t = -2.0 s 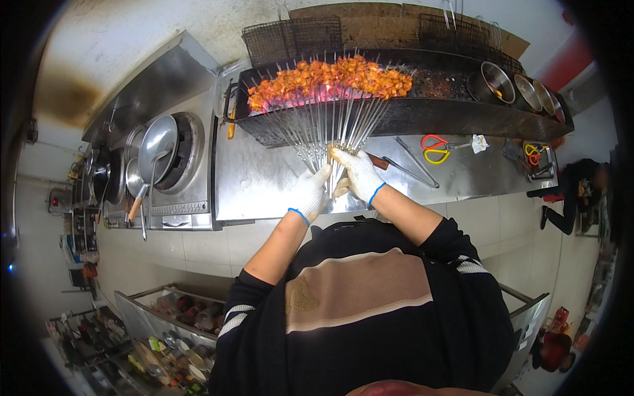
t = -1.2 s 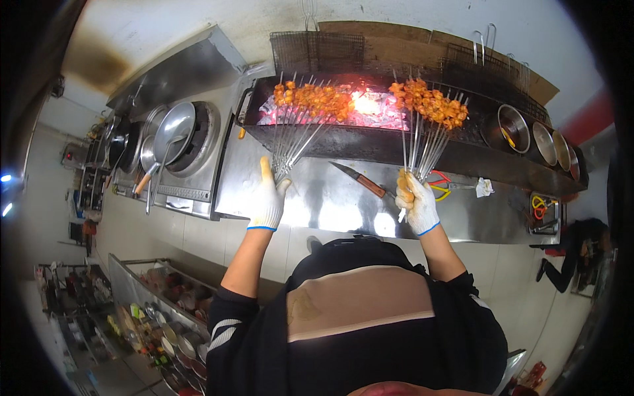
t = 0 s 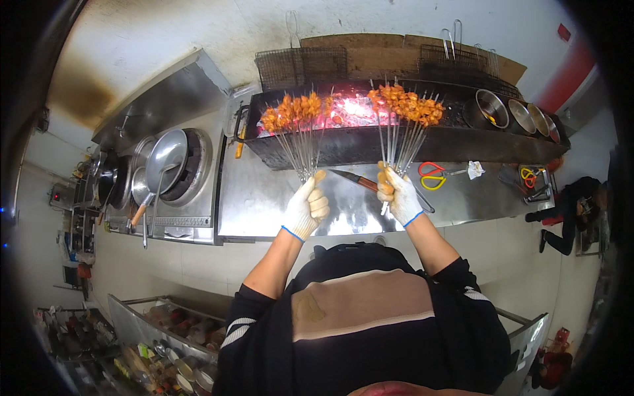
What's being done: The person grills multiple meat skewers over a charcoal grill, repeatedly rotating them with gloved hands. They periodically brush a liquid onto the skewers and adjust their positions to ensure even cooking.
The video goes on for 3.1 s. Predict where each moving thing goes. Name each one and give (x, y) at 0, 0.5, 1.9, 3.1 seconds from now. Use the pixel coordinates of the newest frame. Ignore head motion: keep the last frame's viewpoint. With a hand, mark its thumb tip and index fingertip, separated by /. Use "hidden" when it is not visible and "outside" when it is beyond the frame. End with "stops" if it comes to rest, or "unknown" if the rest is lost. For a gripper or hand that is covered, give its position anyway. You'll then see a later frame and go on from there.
bunch of meat skewers: (404, 121) (367, 125) (358, 125) (365, 119)
left hand: (309, 177)/(322, 174) (322, 181)/(329, 177) (320, 183)/(337, 190) (336, 184)/(346, 186)
right hand: (389, 169)/(381, 165) (345, 169)/(342, 163) (327, 175)/(324, 172) (342, 170)/(340, 172)

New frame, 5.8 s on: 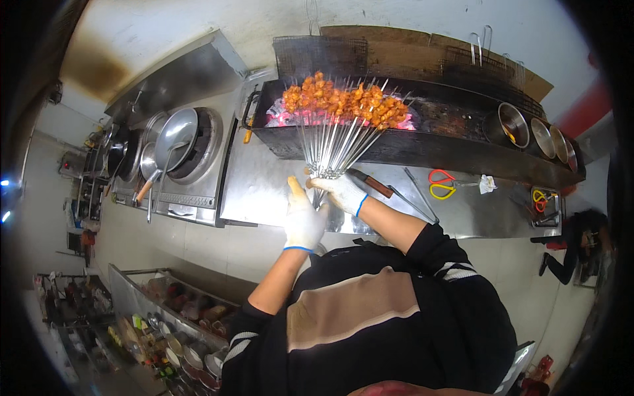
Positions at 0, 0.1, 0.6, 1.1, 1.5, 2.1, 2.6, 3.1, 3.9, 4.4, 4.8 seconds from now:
bunch of meat skewers: (317, 115) (315, 116) (312, 102) (306, 119) (303, 121) (304, 118) (308, 118) (300, 119) (301, 117) (302, 119) (306, 119)
bunch of meat skewers: (367, 123) (366, 125) (335, 100) (348, 117) (348, 120) (350, 116) (366, 120) (353, 119) (360, 117) (365, 116) (377, 119)
left hand: (321, 198)/(305, 184) (320, 195)/(299, 178) (333, 184)/(340, 181) (330, 171)/(338, 187) (328, 168)/(338, 183) (330, 164)/(342, 170) (330, 179)/(346, 182) (328, 182)/(339, 189) (317, 163)/(333, 179) (333, 180)/(345, 183) (339, 183)/(350, 184)
right hand: (314, 181)/(308, 172) (311, 180)/(307, 173) (315, 198)/(340, 174) (331, 230)/(337, 180) (331, 226)/(332, 177) (334, 197)/(346, 167) (340, 161)/(339, 165) (329, 165)/(326, 166) (328, 152)/(328, 153) (337, 162)/(336, 162) (350, 159)/(347, 160)

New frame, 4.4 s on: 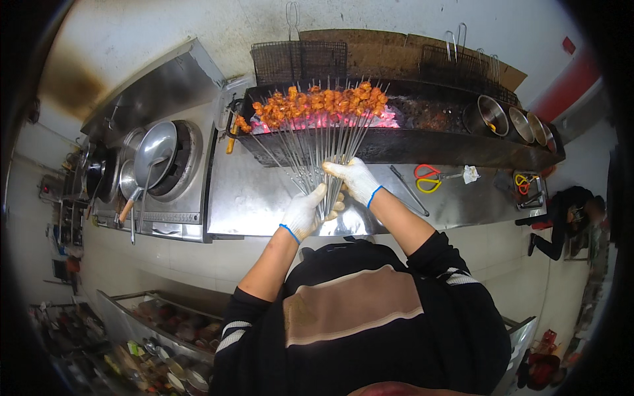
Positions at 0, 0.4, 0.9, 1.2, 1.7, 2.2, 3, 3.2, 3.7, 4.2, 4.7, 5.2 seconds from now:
bunch of meat skewers: (352, 117) (363, 119) (360, 119) (351, 119) (361, 128) (361, 127) (361, 118) (362, 118) (368, 122) (367, 120) (359, 114) (365, 118)
left hand: (324, 183)/(336, 185) (331, 186)/(342, 186) (327, 184)/(339, 186) (321, 183)/(334, 190) (314, 186)/(328, 195) (313, 185)/(322, 193) (322, 182)/(335, 188) (325, 185)/(335, 191) (322, 185)/(333, 188) (331, 186)/(339, 186) (327, 183)/(336, 185) (332, 184)/(341, 185)
right hand: (326, 165)/(325, 165) (339, 161)/(336, 163) (332, 162)/(328, 163) (322, 170)/(318, 167) (324, 174)/(324, 171) (320, 173)/(319, 167) (327, 168)/(325, 164) (325, 171)/(324, 167) (329, 172)/(328, 168) (336, 168)/(332, 167) (329, 170)/(327, 169) (334, 174)/(333, 172)

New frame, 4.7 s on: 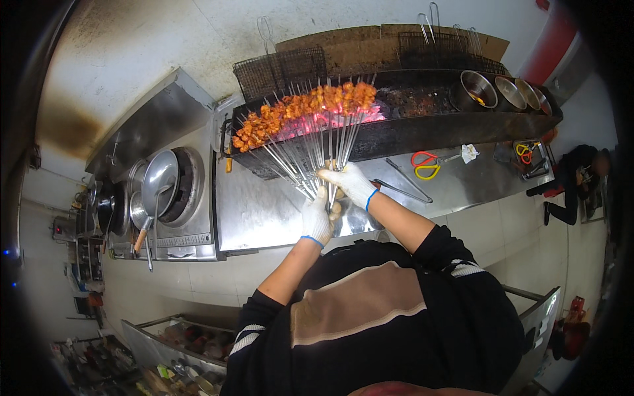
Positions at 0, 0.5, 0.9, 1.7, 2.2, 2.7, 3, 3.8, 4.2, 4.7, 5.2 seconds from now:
bunch of meat skewers: (281, 133) (281, 134) (279, 134) (277, 137) (275, 140) (274, 138) (274, 140) (268, 137) (267, 136) (263, 138) (248, 137)
bunch of meat skewers: (342, 114) (349, 117) (343, 117) (346, 122) (344, 124) (348, 120) (358, 118) (399, 112) (403, 110) (386, 108) (367, 113)
left hand: (322, 187)/(331, 187) (327, 186)/(336, 186) (318, 180)/(330, 180) (316, 189)/(331, 191) (319, 189)/(331, 190) (293, 187)/(305, 193) (289, 197)/(298, 209) (259, 199)/(260, 208) (257, 204)/(236, 184) (238, 204)/(230, 195) (247, 210)/(241, 207)
right hand: (322, 174)/(321, 173) (327, 177)/(326, 175) (322, 166)/(319, 165) (322, 181)/(318, 178) (323, 181)/(320, 181) (340, 166)/(335, 171) (365, 162)/(359, 166) (424, 159)/(440, 129) (447, 155)/(451, 131) (396, 158)/(404, 171) (379, 163)/(366, 165)

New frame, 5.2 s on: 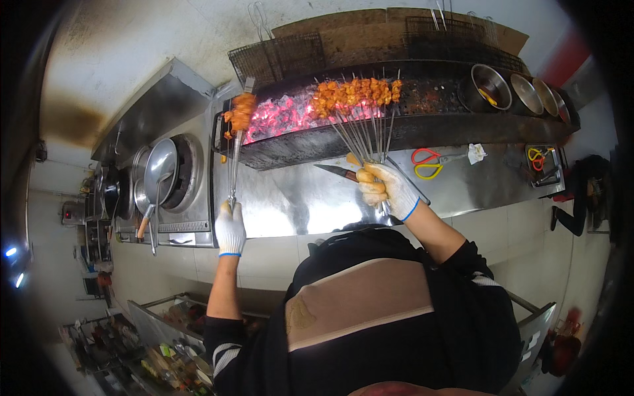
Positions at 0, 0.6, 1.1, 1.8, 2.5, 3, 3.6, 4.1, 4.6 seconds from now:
bunch of meat skewers: (239, 131) (263, 133) (262, 135) (265, 136) (264, 141) (260, 139) (254, 151) (264, 135) (264, 130)
bunch of meat skewers: (360, 109) (342, 114) (333, 118) (327, 121) (327, 124) (329, 119) (325, 130) (328, 117) (333, 111)
left hand: (238, 204)/(233, 201) (288, 179)/(303, 179) (299, 185)/(308, 180) (303, 186)/(315, 189) (298, 188)/(309, 190) (300, 195)/(311, 199) (290, 204)/(305, 205) (301, 183)/(312, 184) (305, 181)/(318, 183)
right hand: (370, 164)/(355, 166) (336, 167)/(327, 158) (307, 174)/(307, 158) (304, 175)/(301, 170) (301, 177)/(298, 168) (300, 183)/(298, 171) (296, 190)/(293, 185) (304, 172)/(300, 166) (312, 167)/(307, 166)

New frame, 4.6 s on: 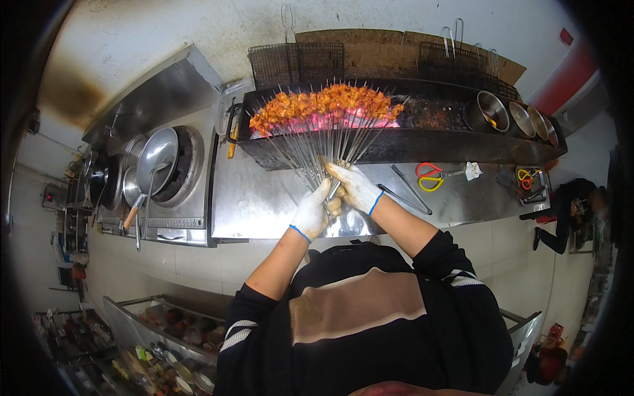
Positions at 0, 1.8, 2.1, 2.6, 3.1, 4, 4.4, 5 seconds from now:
bunch of meat skewers: (357, 117) (355, 116) (355, 117) (357, 123) (355, 125) (356, 124) (359, 125) (366, 126)
left hand: (325, 180)/(337, 184) (336, 181)/(343, 181) (329, 181)/(341, 187) (321, 185)/(339, 196) (310, 185)/(331, 194) (311, 186)/(323, 189) (325, 192)/(328, 192) (325, 189)/(332, 192)
right hand: (331, 168)/(324, 167) (351, 158)/(345, 160) (332, 167)/(330, 167) (331, 174)/(327, 170) (318, 176)/(313, 173) (320, 178)/(314, 174) (325, 177)/(319, 173) (330, 179)/(327, 176)

